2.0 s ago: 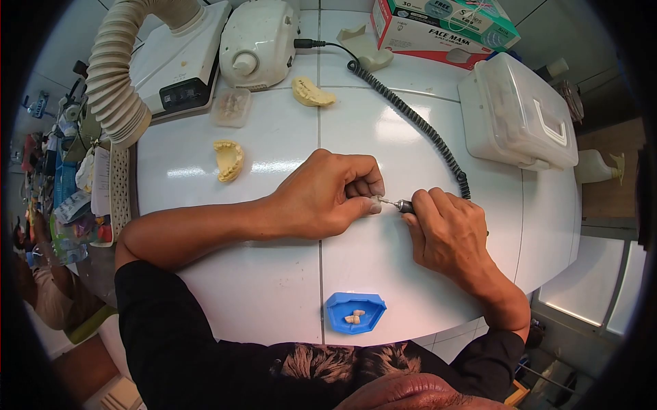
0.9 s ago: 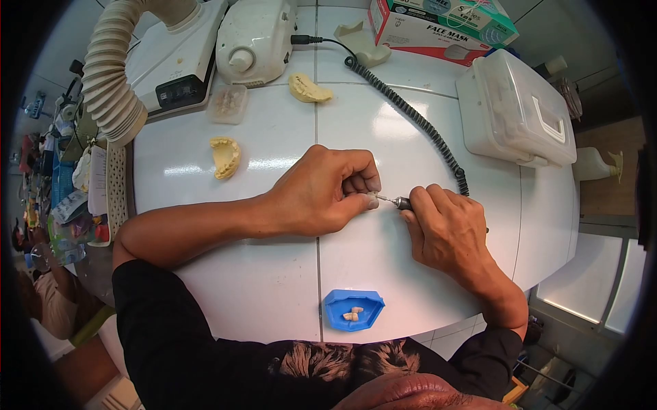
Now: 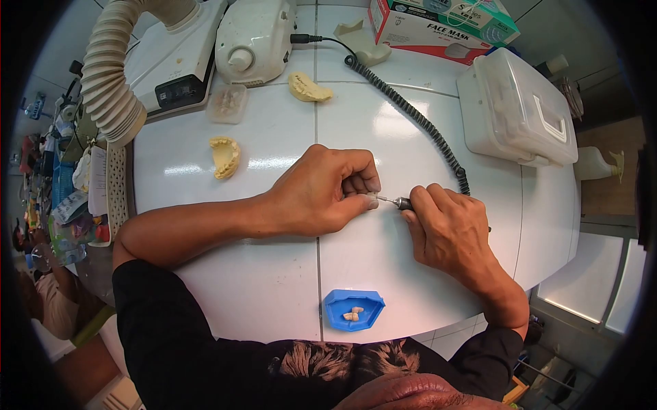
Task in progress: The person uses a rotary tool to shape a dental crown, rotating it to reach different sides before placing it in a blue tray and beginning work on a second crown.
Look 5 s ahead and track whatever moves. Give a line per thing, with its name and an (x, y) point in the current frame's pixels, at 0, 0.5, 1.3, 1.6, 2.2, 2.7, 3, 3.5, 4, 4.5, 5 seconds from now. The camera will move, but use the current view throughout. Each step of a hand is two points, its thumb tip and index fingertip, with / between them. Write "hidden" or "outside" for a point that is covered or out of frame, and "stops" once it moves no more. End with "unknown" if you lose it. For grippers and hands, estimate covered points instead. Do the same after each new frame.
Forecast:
rotary tool handpiece with coiled cord: (404, 204) (403, 203) (418, 201) (413, 200) (409, 199) (409, 200) (418, 197) (423, 167) (420, 185) (409, 190) (402, 192)
small ivory dental crown: (373, 196) (373, 197) (379, 187) (378, 187) (376, 192) (376, 193) (376, 180) (373, 170) (372, 172) (375, 177) (374, 183)
left hand: (369, 206)/(366, 193) (371, 207)/(369, 195) (372, 196)/(378, 183) (372, 198)/(377, 183) (368, 200)/(371, 190) (373, 203)/(374, 192) (373, 192)/(376, 178) (374, 180)/(375, 164) (371, 183)/(376, 169) (372, 186)/(374, 174) (371, 191)/(375, 181)
right hand: (405, 212)/(423, 209) (403, 212)/(421, 210) (420, 210)/(435, 207) (416, 209)/(432, 205) (411, 208)/(429, 206) (411, 208)/(427, 208) (421, 204)/(435, 204) (431, 172)/(433, 184) (422, 193)/(433, 198) (411, 197)/(424, 200) (403, 199)/(419, 200)

